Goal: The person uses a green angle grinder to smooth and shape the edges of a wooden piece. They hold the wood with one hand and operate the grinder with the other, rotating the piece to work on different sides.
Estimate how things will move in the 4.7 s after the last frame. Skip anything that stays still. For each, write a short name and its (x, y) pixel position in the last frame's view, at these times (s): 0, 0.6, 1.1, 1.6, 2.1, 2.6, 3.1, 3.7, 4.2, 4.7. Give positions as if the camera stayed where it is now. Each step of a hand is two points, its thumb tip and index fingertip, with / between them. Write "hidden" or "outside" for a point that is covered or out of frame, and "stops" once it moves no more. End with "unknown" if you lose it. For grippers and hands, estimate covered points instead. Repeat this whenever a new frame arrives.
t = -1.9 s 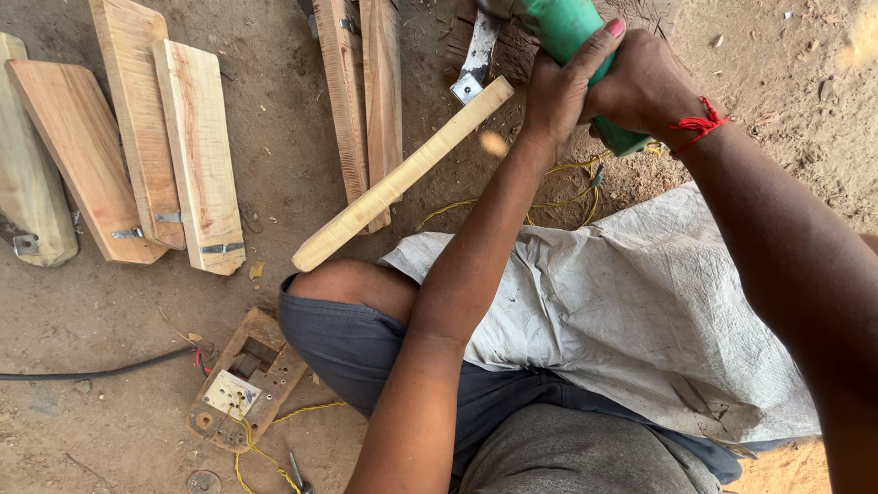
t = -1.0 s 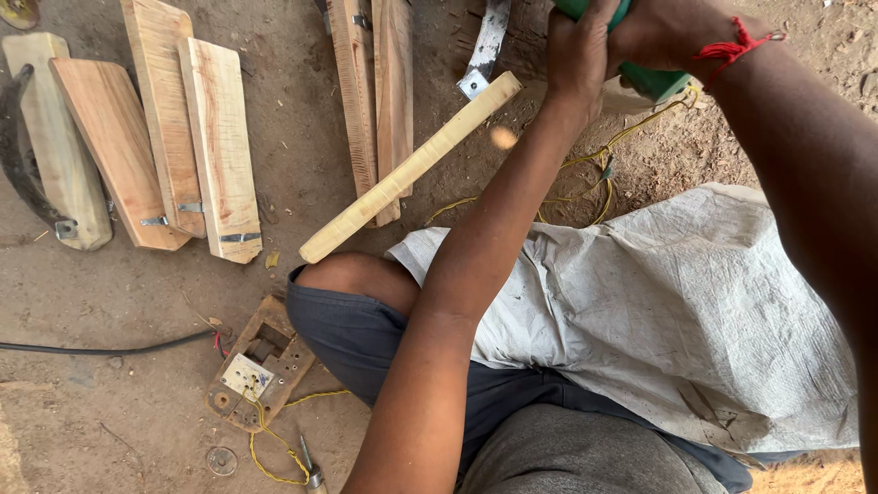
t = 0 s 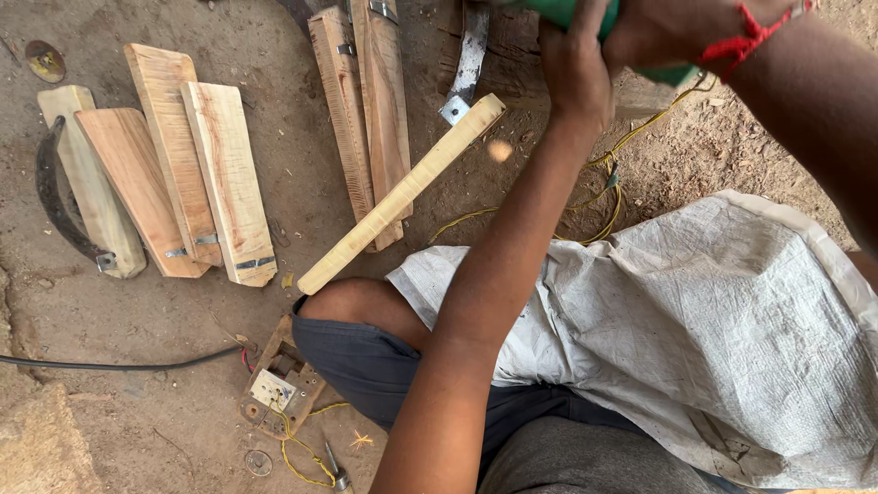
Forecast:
green angle grinder: (565, 8) (613, 34) outside outside (597, 117) (649, 53) (658, 8) (646, 59) (659, 89) (650, 98)
pale wooden board with shiny curved blade: (402, 195) (402, 195) (389, 195) (257, 143) (292, 126) (303, 133) (286, 127) (303, 127) (377, 145) (388, 147)
left hand: outside (680, 67)/(664, 49) (423, 131)/(423, 121) (324, 107)/(308, 107) (338, 93)/(323, 88) (339, 103)/(323, 98) (332, 92)/(320, 90) (334, 84)/(319, 84) (335, 84)/(317, 99) (335, 88)/(319, 105)

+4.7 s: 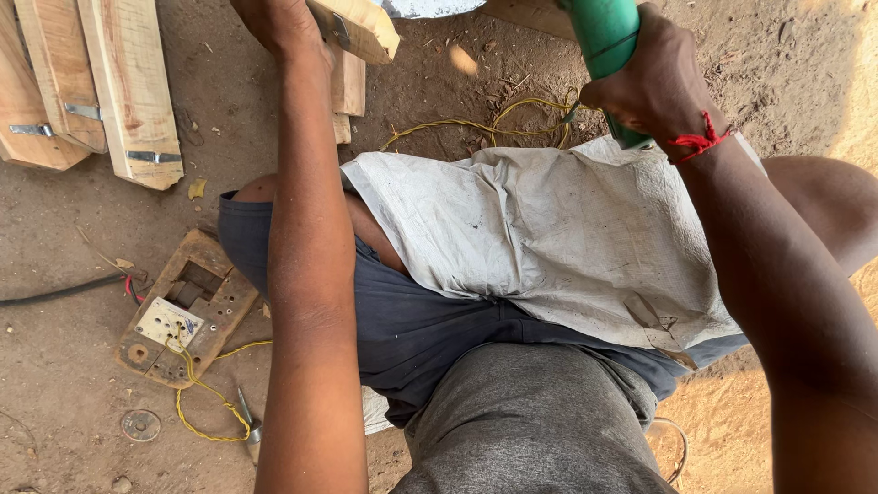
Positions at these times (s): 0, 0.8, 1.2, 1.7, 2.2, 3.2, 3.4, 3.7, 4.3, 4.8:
green angle grinder: (601, 22) (589, 30) (583, 11) (522, 53) outside (565, 26) outside outside (576, 6) outside
pale wooden board with shiny curved blade: (346, 19) (348, 28) outside outside outside outside outside outside outside outside
right hand: (593, 92)/(624, 27) (587, 89)/(611, 13) (580, 82)/(609, 15) (543, 141)/(560, 90) (588, 24)/outside (578, 107)/(599, 46) (594, 44)/outside (597, 57)/outside (587, 78)/(618, 24) (573, 76)/(598, 38)

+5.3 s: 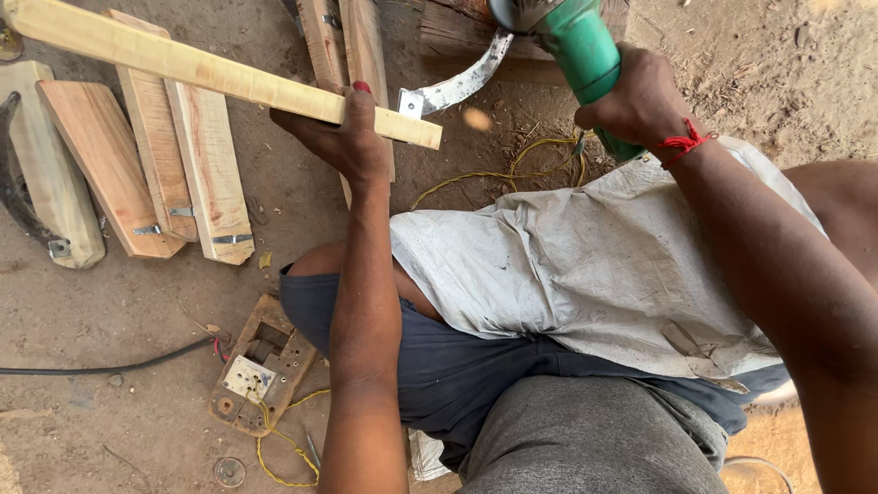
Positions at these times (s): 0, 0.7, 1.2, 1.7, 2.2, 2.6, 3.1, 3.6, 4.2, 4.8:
green angle grinder: (580, 48) (583, 47) (581, 31) (566, 75) (554, 93) (569, 79) (589, 36) (586, 61) (596, 15) (571, 75)
pale wooden board with shiny curved blade: (230, 78) (225, 80) (232, 86) (231, 86) (233, 81) (233, 87) (269, 91) (282, 95) (273, 92) (267, 87)
left hand: (353, 98)/(290, 86) (337, 101)/(273, 84) (335, 100)/(273, 89) (338, 94)/(279, 85) (343, 94)/(286, 83) (333, 99)/(277, 89) (321, 83)/(301, 92) (317, 72)/(324, 75) (319, 77)/(313, 87) (336, 79)/(302, 86)
right hand: (588, 111)/(606, 69) (587, 120)/(604, 74) (580, 107)/(601, 70) (571, 142)/(586, 97) (560, 164)/(571, 119) (584, 149)/(592, 100) (589, 108)/(612, 69) (588, 129)/(612, 81) (593, 67)/outside (576, 141)/(595, 86)

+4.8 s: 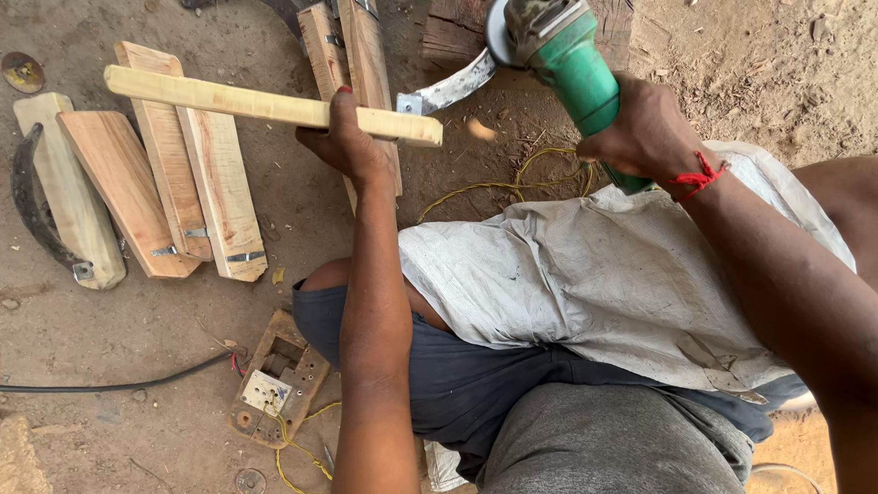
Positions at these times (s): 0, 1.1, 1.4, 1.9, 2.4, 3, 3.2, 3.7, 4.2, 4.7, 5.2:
green angle grinder: (576, 80) (541, 122) (529, 114) (601, 8) (535, 121) outside outside outside outside outside outside
pale wooden board with shiny curved blade: (274, 106) (306, 110) (293, 106) (265, 102) (261, 107) (242, 53) (352, 154) (535, 208) (559, 215) (581, 221) (582, 216)
left hand: (341, 95)/(308, 103) (361, 88)/(329, 108) (369, 97)/(321, 101) (355, 106)/(307, 99) (348, 101)/(300, 100) (303, 88)/(262, 45) (295, 159)/(299, 98) (574, 239)/(523, 188) (606, 243)/(540, 195) (645, 248)/(545, 198) (645, 249)/(543, 205)
right hand: (584, 146)/(601, 89) (566, 189)/(586, 142) (540, 185)/(555, 134) (606, 85)/(633, 46) (562, 193)/(566, 139) (651, 56)/(661, 20) (688, 48)/(699, 4) (670, 44)/outside (636, 67)/outside (651, 48)/outside (659, 48)/outside

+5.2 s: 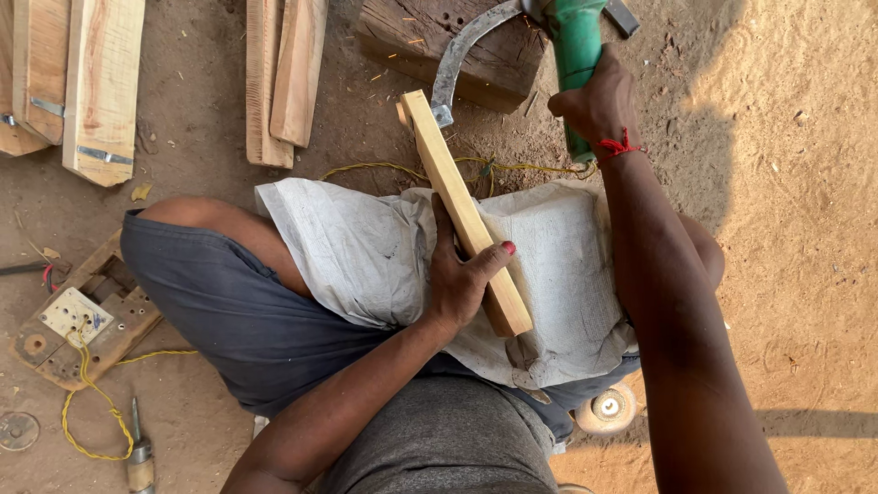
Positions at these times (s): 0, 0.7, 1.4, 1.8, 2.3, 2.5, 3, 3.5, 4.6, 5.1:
green angle grinder: (576, 41) (521, 88) (513, 88) (504, 107) (510, 74) (496, 85) (500, 75) (591, 40) (494, 100) (515, 87)
pale wooden board with shiny curved blade: (466, 213) (443, 208) (439, 206) (438, 209) (440, 219) (444, 224) (440, 231) (430, 224) (213, 78) (211, 77)
left hand: (508, 250)/(439, 197) (480, 250)/(426, 195) (473, 247)/(422, 194) (472, 251)/(417, 200) (477, 253)/(420, 198) (479, 255)/(423, 201) (477, 263)/(420, 209) (463, 254)/(376, 173) (147, 19)/(151, 23) (149, 22)/(148, 22)
right hand: (565, 104)/(594, 63) (533, 149)/(541, 98) (527, 152)/(535, 102) (523, 156)/(526, 107) (513, 140)/(530, 94) (507, 145)/(520, 95) (509, 139)/(530, 95) (562, 92)/(578, 73) (500, 164)/(514, 102) (517, 146)/(539, 105)

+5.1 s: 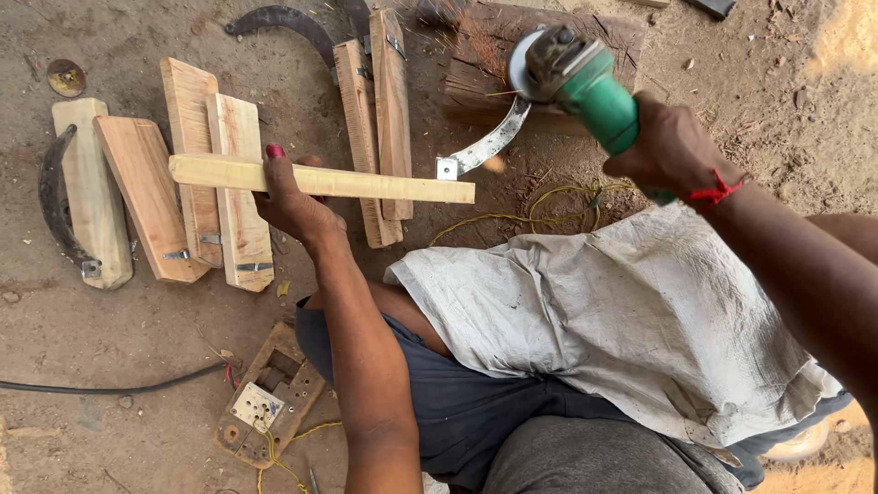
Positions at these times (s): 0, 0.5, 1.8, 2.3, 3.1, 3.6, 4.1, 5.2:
green angle grinder: (601, 107) (541, 175) (574, 137) (618, 73) (540, 138) (564, 136) (545, 141) (564, 139)
pale wooden board with shiny curved blade: (324, 181) (321, 184) (552, 283) (561, 289) (355, 191) (408, 224) (376, 204) (513, 271)
left hand: (276, 155)/(268, 149) (276, 160)/(274, 154) (588, 305)/(576, 290) (600, 305)/(584, 285) (378, 175)/(327, 163) (461, 219)/(392, 180) (422, 192)/(369, 172) (539, 306)/(535, 287)
right hand: (616, 166)/(630, 117) (569, 241)/(574, 188) (610, 190)/(597, 128) (628, 133)/(652, 91) (581, 194)/(558, 118) (596, 195)/(581, 119) (577, 199)/(567, 139) (597, 193)/(571, 119)

